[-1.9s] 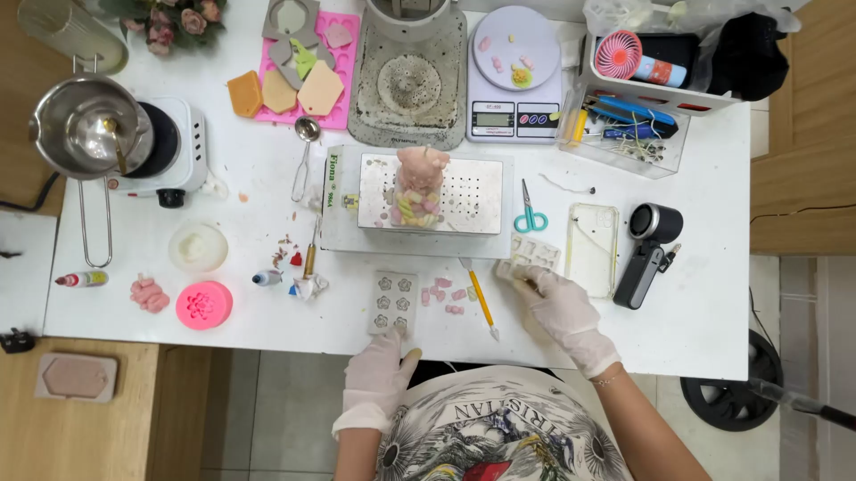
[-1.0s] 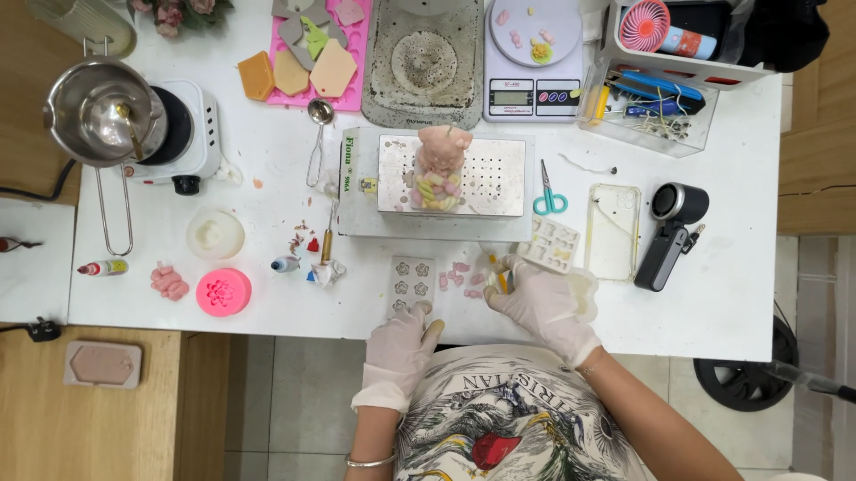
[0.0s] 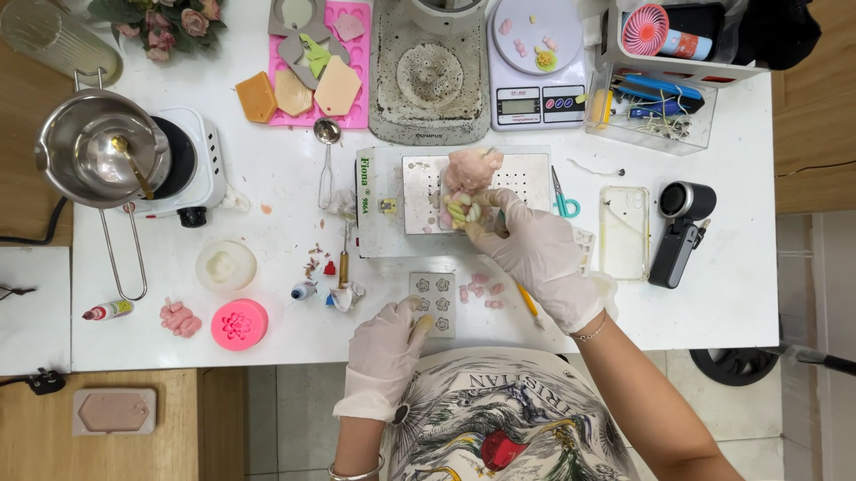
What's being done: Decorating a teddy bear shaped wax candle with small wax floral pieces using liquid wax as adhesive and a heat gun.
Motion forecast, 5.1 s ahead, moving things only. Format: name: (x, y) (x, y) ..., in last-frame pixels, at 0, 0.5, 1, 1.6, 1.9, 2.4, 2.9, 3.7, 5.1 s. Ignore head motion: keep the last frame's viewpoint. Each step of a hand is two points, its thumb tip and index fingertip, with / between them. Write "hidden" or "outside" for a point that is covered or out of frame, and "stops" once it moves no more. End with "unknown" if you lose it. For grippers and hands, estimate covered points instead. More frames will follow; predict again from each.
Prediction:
steel melting pot with wire handle: (102, 148) (102, 148) (102, 148) (102, 148) (102, 148) (102, 148) (102, 148) (80, 135) (103, 139)
long gold spoon: (134, 166) (134, 166) (134, 166) (134, 166) (134, 166) (134, 166) (134, 166) (122, 126) (226, 155)
left hand: (428, 320)/(414, 300) (431, 320)/(415, 300) (431, 323)/(415, 304) (421, 327)/(401, 308) (389, 339)/(348, 316) (164, 305)/(114, 327) (134, 223)/(43, 218) (141, 236)/(150, 248) (146, 230)/(151, 241)
right hand: (466, 230)/(484, 200) (466, 230)/(486, 201) (467, 229)/(480, 194) (554, 253)/(553, 228) (546, 294)/(534, 272) (488, 330)/(478, 310) (268, 293)/(261, 265) (103, 126)/(105, 109) (231, 130)/(214, 138)

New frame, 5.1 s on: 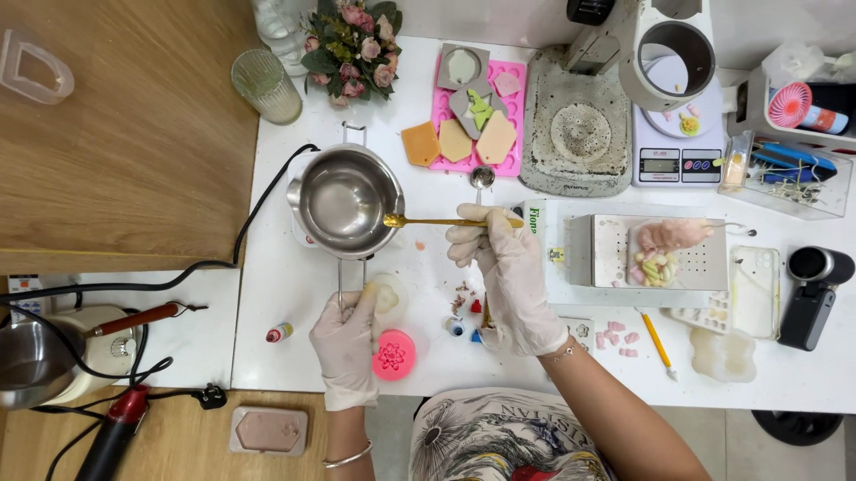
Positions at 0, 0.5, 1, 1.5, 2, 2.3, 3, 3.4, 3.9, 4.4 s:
long gold spoon: (452, 222) (454, 213) (427, 213) (669, 325) outside (850, 352) (778, 306) (778, 310) (797, 320) (799, 321)
small white wax piece: (716, 298) (716, 298) (716, 298) (716, 298) (716, 298) (716, 298) (721, 309) (694, 305) hidden hidden
left hand: (375, 290)/(373, 299) (373, 286)/(373, 299) (372, 284)/(373, 297) (380, 307)/(331, 303) (758, 322)/(715, 306) (738, 305)/(707, 306) (728, 318)/(704, 314) (694, 311)/(689, 309) (636, 354)/(615, 336) (596, 330)/(565, 334)
right hand: (498, 212)/(464, 212) (502, 208)/(469, 208) (476, 203)/(442, 207) (764, 341)/(709, 322) outside outside outside/(839, 303) outside/(834, 308) outside/(853, 319) outside/(855, 319)

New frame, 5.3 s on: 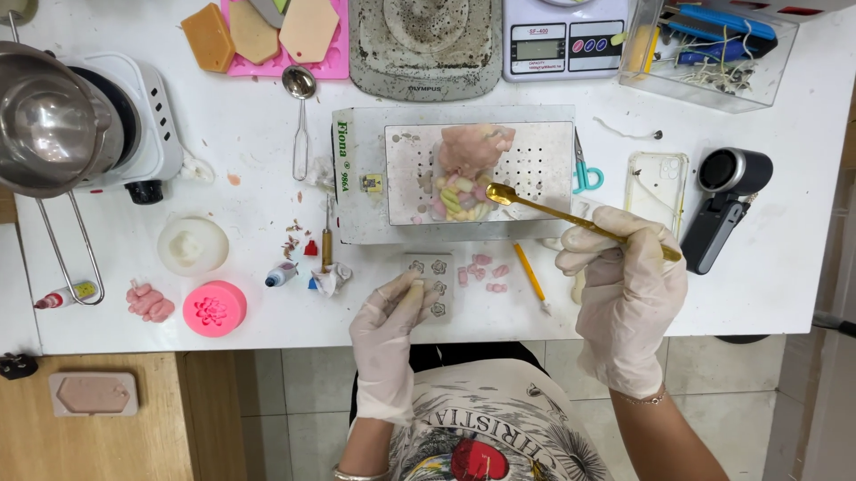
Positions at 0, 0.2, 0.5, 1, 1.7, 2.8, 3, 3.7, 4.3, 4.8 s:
long gold spoon: (580, 222) (574, 226) (570, 230) (566, 234) (559, 236) (535, 269) (534, 274) (616, 252) (626, 252) (625, 257)
small white wax piece: (417, 282) (400, 285) (388, 287) (390, 293) (395, 295) (383, 294) (421, 263) (482, 203) (480, 197) (479, 196)
left hand: (414, 292)/(413, 276) (390, 297)/(395, 284) (371, 299)/(373, 286) (377, 304)/(374, 291) (382, 307)/(379, 291) (382, 304)/(371, 286) (421, 278)/(401, 257) (485, 215)/(475, 202) (487, 205)/(476, 194) (488, 198)/(473, 190)
right hand: (652, 232)/(606, 222) (641, 238)/(594, 232) (629, 250)/(589, 232) (619, 262)/(585, 236) (609, 275)/(578, 246) (560, 309)/(547, 278) (539, 313)/(544, 277) (668, 301)/(634, 271) (682, 289)/(645, 272) (679, 295)/(642, 275)

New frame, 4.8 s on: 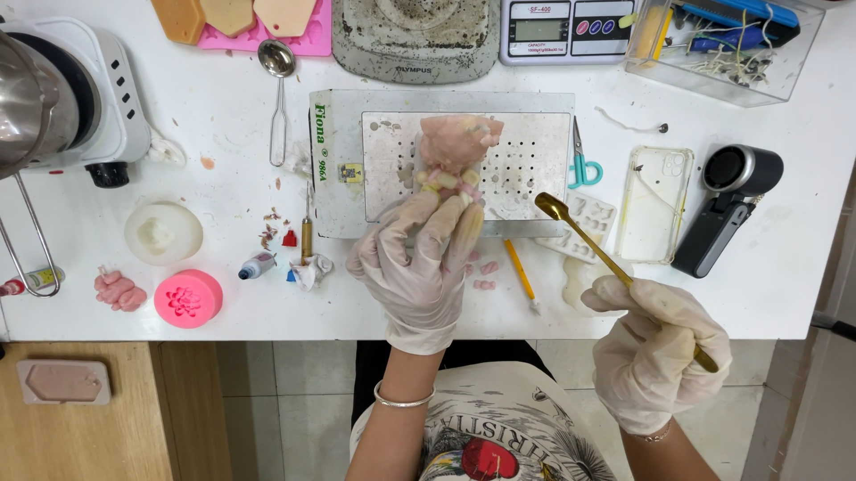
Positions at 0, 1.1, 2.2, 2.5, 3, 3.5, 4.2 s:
steel melting pot with wire handle: (13, 104) (13, 104) (13, 104) outside outside outside outside
long gold spoon: (623, 277) (626, 279) (139, 243) outside (33, 99) (107, 173) (611, 208)
left hand: (476, 205)/(458, 198) (476, 224)/(439, 206) outside/(9, 202) (10, 193)/(39, 208) (44, 193)/(55, 214) (47, 194)/(61, 196) outside
right hand: (680, 324)/(640, 296) (685, 332)/(644, 297) (193, 265)/(165, 245) outside (45, 82)/(47, 92) (171, 173)/(146, 162) (713, 231)/(650, 208)

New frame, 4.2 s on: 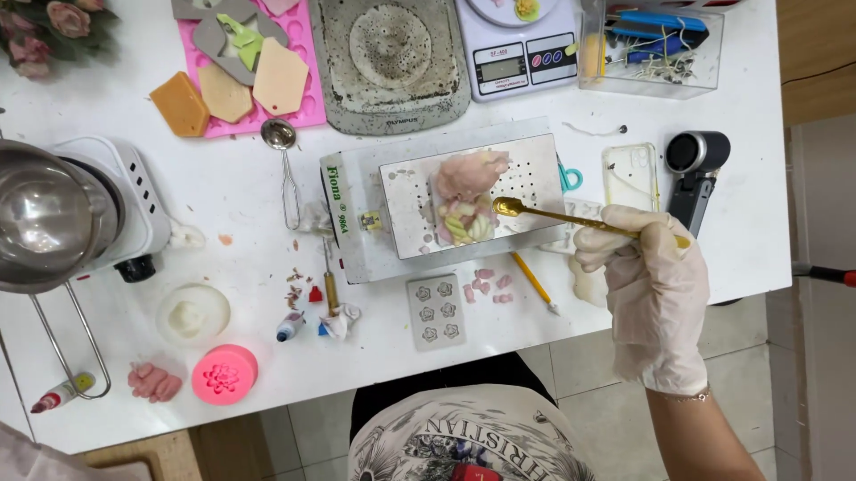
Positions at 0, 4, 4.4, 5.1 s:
long gold spoon: (588, 223) (559, 287) (595, 302) (611, 344)
right hand: (664, 225)/(616, 217) (616, 300)/(581, 282) (658, 331)/(624, 311) (762, 385)/(685, 375)

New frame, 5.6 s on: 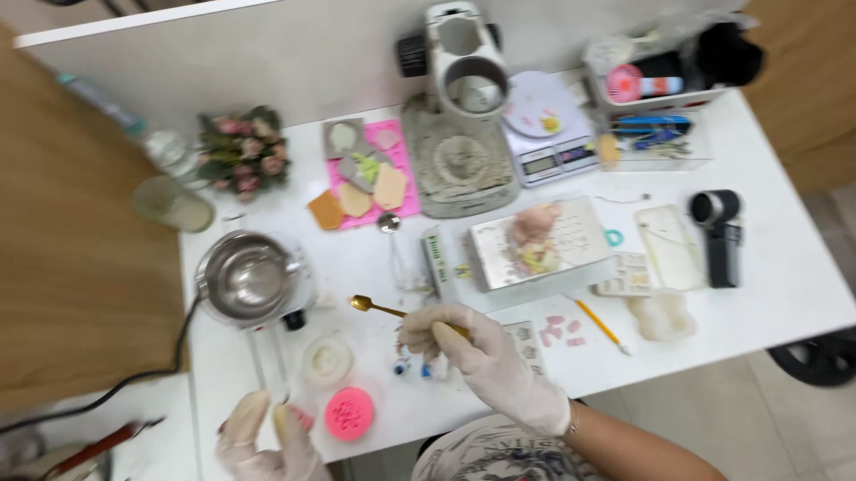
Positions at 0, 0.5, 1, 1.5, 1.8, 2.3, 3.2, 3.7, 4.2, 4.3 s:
long gold spoon: (407, 317) (313, 313) (232, 310) stops
small pink wax piece: hidden hidden hidden hidden hidden (571, 303) (536, 235) stops
left hand: (282, 406)/(257, 403) (293, 442)/(287, 432) (387, 415)/(387, 409) (543, 402)/(539, 386) (572, 387)/(559, 367) (592, 327)/(570, 289) (538, 257)/(530, 236) (534, 252)/(526, 234) (532, 244)/(527, 223) (534, 245)/(529, 224)
right hand: (436, 328)/(414, 324) (215, 332)/(218, 330) (487, 376)/(480, 361) (545, 330)/(544, 316) (554, 330)/(564, 327) (579, 309)/(570, 297) (605, 256)/(601, 249) (609, 266)/(608, 257) (573, 245)/(563, 228) (554, 246)/(546, 224)

